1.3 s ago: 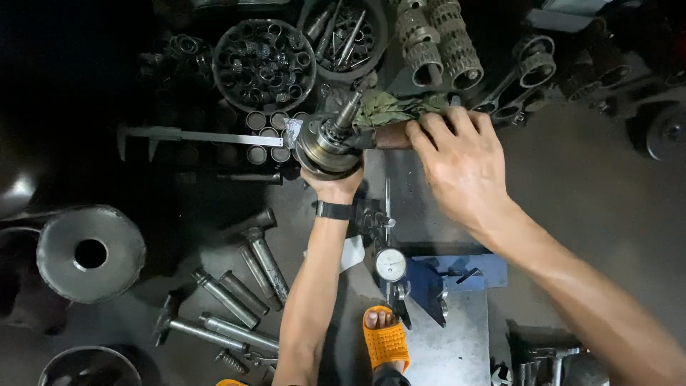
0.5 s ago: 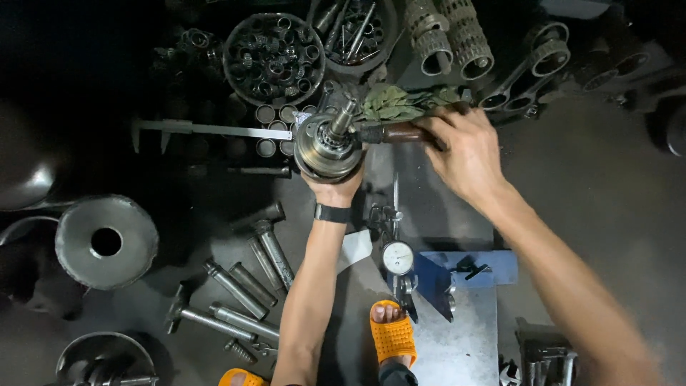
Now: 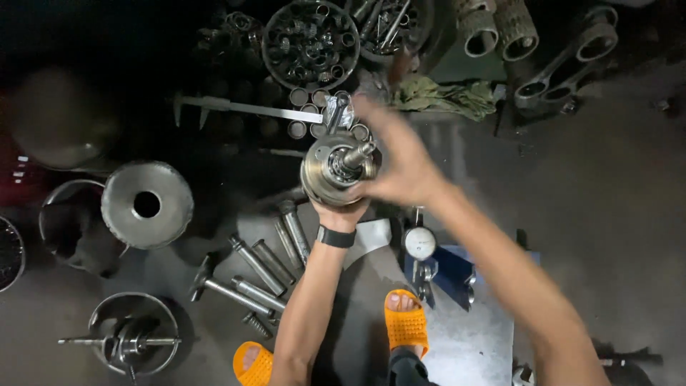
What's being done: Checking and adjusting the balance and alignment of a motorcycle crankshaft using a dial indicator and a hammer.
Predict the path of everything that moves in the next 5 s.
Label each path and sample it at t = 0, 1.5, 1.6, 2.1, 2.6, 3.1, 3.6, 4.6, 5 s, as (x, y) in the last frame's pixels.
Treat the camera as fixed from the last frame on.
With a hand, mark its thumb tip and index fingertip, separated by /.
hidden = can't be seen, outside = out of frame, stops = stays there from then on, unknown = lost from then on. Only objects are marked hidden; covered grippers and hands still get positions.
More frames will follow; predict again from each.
steel crankshaft with connecting rod: (339, 168) (309, 220) (301, 207) (304, 165) (366, 121) (380, 120) (367, 126) (306, 225) (279, 284)
brown-handled chisel tool: (401, 66) (401, 66) (401, 66) (408, 105) (451, 98) (442, 93) (435, 105) hidden hidden
left hand: (318, 162)/(338, 136) (279, 189)/(315, 190) (274, 184)/(297, 189) (284, 155)/(309, 149) (353, 105)/(377, 101) (373, 105)/(393, 104) (372, 114)/(386, 113) (318, 221)/(320, 211) (273, 221)/(290, 225)
right hand: (342, 203)/(352, 110) (431, 134)/(437, 126) (429, 125)/(439, 98) (408, 133)/(426, 114) (494, 119)/(481, 101) (473, 107)/(465, 101) (468, 122)/(468, 113) (412, 139)/(426, 99) (281, 278)/(269, 240)

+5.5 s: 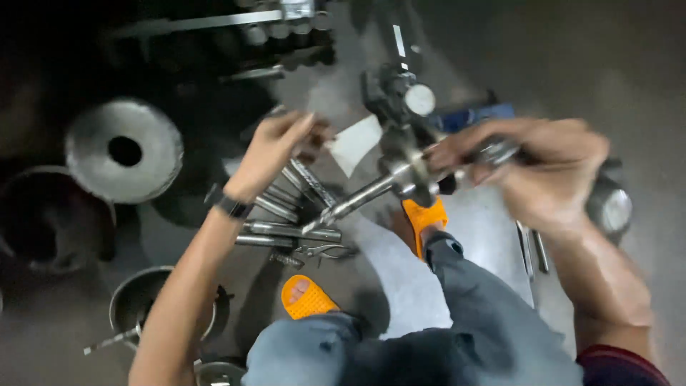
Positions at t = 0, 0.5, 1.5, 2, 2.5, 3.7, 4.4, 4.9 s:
steel crankshaft with connecting rod: (413, 166) (596, 155) (568, 116) (483, 130) (477, 128) (461, 146) (467, 137) (468, 138)
left hand: (313, 118)/(330, 126) (345, 237)/(363, 251) (463, 180)/(458, 180) (439, 157)/(438, 156) (436, 156)/(435, 154) (413, 194)/(411, 194) stops
right hand: (470, 174)/(461, 154) outside (604, 117)/(589, 102) (512, 113)/(503, 108) (498, 108)/(495, 105) (499, 121)/(496, 138) (508, 141)/(498, 110) (509, 129)/(504, 126)

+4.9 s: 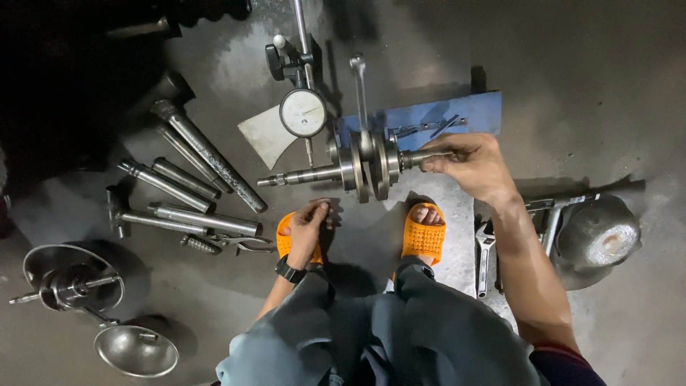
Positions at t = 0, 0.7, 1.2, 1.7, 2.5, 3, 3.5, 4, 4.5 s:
steel crankshaft with connecting rod: (370, 166) (372, 165) (373, 164) (371, 166) (379, 163) (383, 164) (387, 165) (381, 167) (388, 164)
dial indicator on magnetic stand: (301, 98) (301, 98) (301, 98) (301, 98) (301, 98) (311, 94) (272, 105) (277, 111) (281, 108)
left hand: (324, 203)/(327, 202) (327, 202)/(329, 202) (322, 205)/(329, 201) (322, 205)/(330, 202) (304, 108)/(251, 58) (306, 81)/(269, 32) (262, 91)/(228, 41) (275, 92)/(230, 42) (247, 112)/(245, 98)
right hand: (422, 165)/(425, 155) (429, 143)/(439, 169) (438, 156)/(427, 149) (435, 166)/(429, 130) (467, 137)/(451, 135) (463, 160)/(451, 156) (461, 147)/(450, 143) (454, 143)/(438, 138) (438, 161)/(437, 153)

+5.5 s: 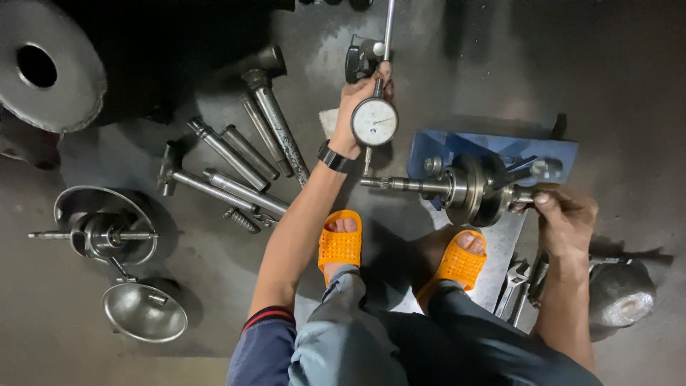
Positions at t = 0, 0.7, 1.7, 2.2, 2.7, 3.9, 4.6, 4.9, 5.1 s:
left hand: (378, 79)/(387, 75) (380, 73)/(389, 72) (343, 89)/(338, 80) (353, 86)/(350, 32) (356, 86)/(351, 31) (356, 86)/(350, 30) (352, 83)/(351, 31) (346, 92)/(350, 30) (349, 91)/(352, 30)
right hand: (541, 200)/(534, 193) (541, 200)/(537, 191) (538, 204)/(534, 189) (556, 202)/(536, 187) (536, 205)/(530, 194) (554, 201)/(530, 188) (552, 206)/(531, 180) (547, 203)/(529, 199) (539, 211)/(528, 198)

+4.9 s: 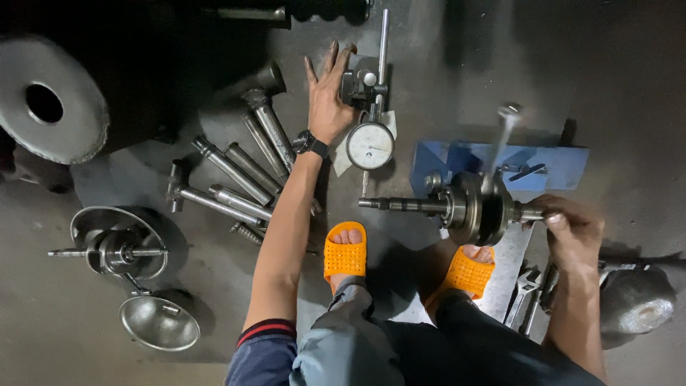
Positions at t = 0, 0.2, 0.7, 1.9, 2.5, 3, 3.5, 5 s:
left hand: (346, 107)/(348, 47) (349, 106)/(349, 47) (354, 103)/(350, 48) (350, 108)/(349, 48) (361, 99)/(349, 49) (356, 102)/(350, 49) (376, 155)/(342, 113) (387, 247)/(390, 233)
right hand: (553, 220)/(536, 214) (545, 229)/(534, 215) (558, 222)/(538, 197) (561, 220)/(542, 203) (544, 233)/(540, 210) (539, 234)/(544, 212) (545, 227)/(539, 215) (546, 238)/(543, 211)

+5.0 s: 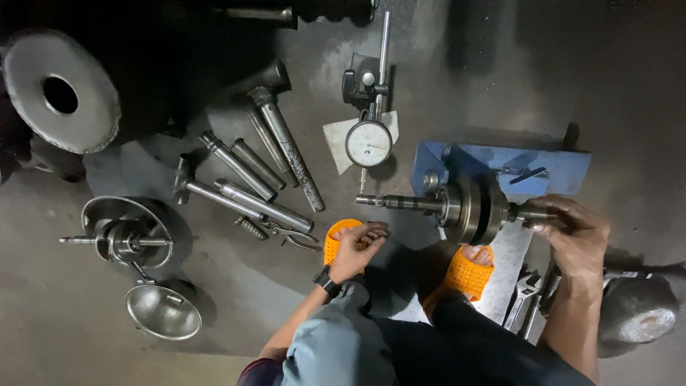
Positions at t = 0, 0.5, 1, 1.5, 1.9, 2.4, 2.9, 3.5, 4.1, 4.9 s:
steel crankshaft with connecting rod: (473, 209) (473, 205) (467, 203) (358, 284) (313, 314) (253, 274) (251, 273) stops
short ribbed metal piece: (252, 227) (252, 227) (252, 227) (252, 227) (252, 227) (252, 227) (249, 226) (284, 299) (229, 302) (244, 282)
short steel punch with flanged head: (258, 164) (258, 164) (258, 164) (258, 164) (258, 164) (258, 164) (258, 164) (258, 164) (239, 218) (227, 330)
left hand: (383, 241)/(387, 227) (390, 229)/(390, 217) (433, 215)/(425, 222) (290, 359)/(294, 335) (277, 353)/(291, 337) (227, 323)/(223, 321) (227, 327)/(232, 314) (255, 344)/(259, 313) (222, 332)/(210, 333) (229, 315)/(206, 319)
right hand: (539, 234)/(537, 208) (535, 231)/(536, 201) (520, 233)/(531, 213) (388, 332)/(376, 316) (315, 338)/(312, 327) (246, 280)/(237, 279) (240, 267)/(229, 264) (243, 304)/(258, 297) (221, 215)/(232, 220) (239, 344)/(241, 334)

